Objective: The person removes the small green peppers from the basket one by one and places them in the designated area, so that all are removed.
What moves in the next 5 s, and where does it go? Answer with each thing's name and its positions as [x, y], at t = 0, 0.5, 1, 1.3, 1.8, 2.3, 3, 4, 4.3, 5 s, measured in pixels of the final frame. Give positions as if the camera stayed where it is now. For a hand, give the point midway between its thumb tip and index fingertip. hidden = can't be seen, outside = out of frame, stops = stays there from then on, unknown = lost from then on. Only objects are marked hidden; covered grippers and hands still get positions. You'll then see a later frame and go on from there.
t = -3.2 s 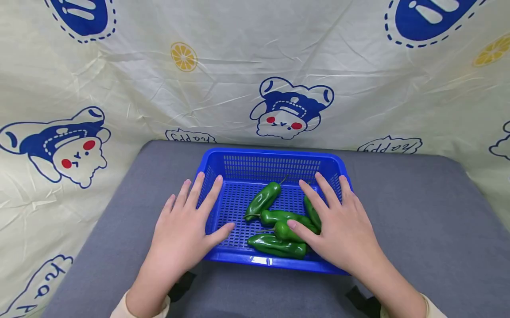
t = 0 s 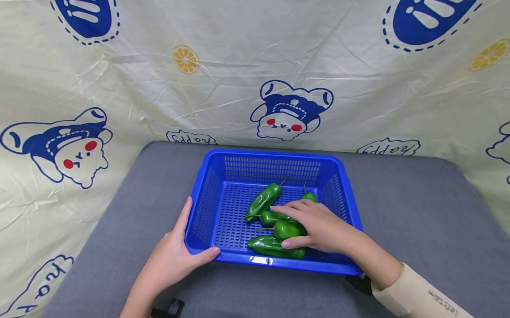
light green pepper: [292, 231] [291, 233] [291, 234] [292, 236] [292, 235] [299, 226] [323, 218] [387, 198] [394, 201] [380, 218]
right hand: [284, 224] [283, 235] [285, 240] [284, 242] [280, 234] [286, 226] [306, 213] [368, 191] [378, 192] [367, 208]

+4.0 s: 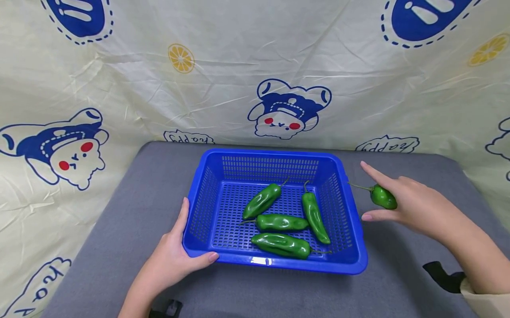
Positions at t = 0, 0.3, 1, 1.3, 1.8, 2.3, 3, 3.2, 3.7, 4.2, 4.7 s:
light green pepper: [386, 198] [392, 200] [379, 218] [375, 221] [389, 231] stops
right hand: [366, 190] [377, 190] [366, 207] [363, 212] [369, 198] [335, 180] [296, 215] [292, 220] [282, 227] [283, 217] [279, 221]

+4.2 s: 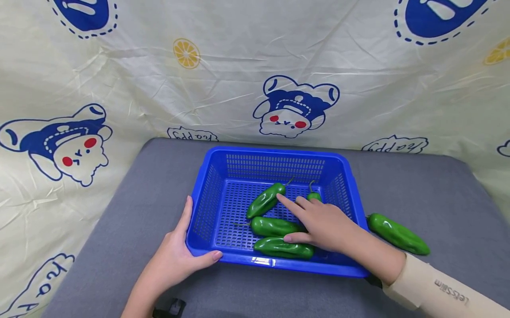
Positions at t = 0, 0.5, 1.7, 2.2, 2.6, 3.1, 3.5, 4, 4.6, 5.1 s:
green pepper: [277, 227] [277, 227] [277, 227] [280, 227] [288, 231] [328, 222] [378, 218] [410, 203] [422, 219] [399, 222]
right hand: [288, 217] [283, 221] [280, 230] [281, 229] [292, 226] [333, 213] [384, 209] [420, 197] [434, 210] [420, 206]

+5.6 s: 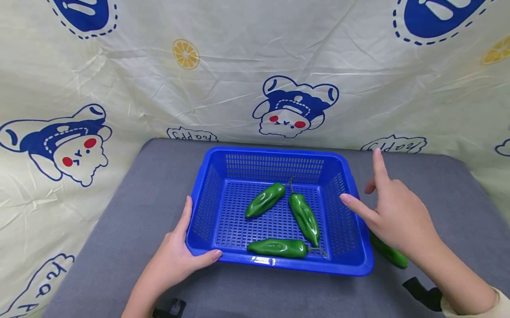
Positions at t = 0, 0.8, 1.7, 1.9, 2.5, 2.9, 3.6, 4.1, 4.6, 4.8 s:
green pepper: [305, 218] [305, 218] [299, 210] [298, 208] [295, 208] [304, 202] [362, 201] [396, 211] [404, 216] [409, 217]
right hand: [366, 172] [306, 206] [295, 207] [294, 205] [292, 204] [299, 194] [357, 190] [388, 199] [391, 209] [393, 212]

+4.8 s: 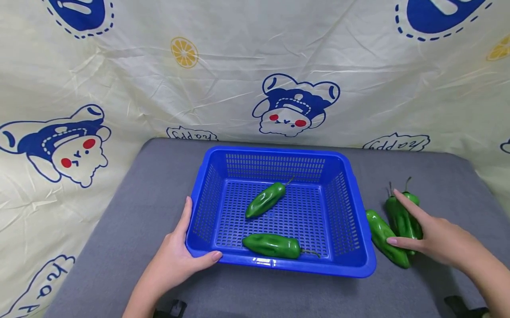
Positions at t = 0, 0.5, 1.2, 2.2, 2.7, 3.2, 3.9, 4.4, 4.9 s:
green pepper: [273, 245] [273, 245] [273, 245] [270, 245] [270, 246] [273, 248] [280, 245] [283, 227] [303, 210]
right hand: [396, 212] [391, 197] [324, 197] [285, 238] [284, 239] [284, 240] [284, 237] [286, 222] [301, 208]

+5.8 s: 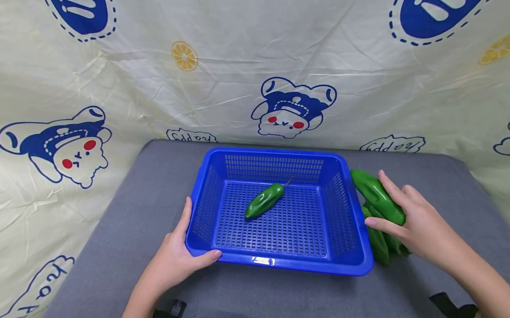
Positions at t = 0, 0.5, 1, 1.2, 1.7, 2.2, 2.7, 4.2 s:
green pepper: [379, 198] [403, 212] [396, 217] [394, 218] stops
right hand: [380, 196] [402, 207] [397, 212] [397, 208] [378, 176] [311, 175] [276, 185] [258, 214]

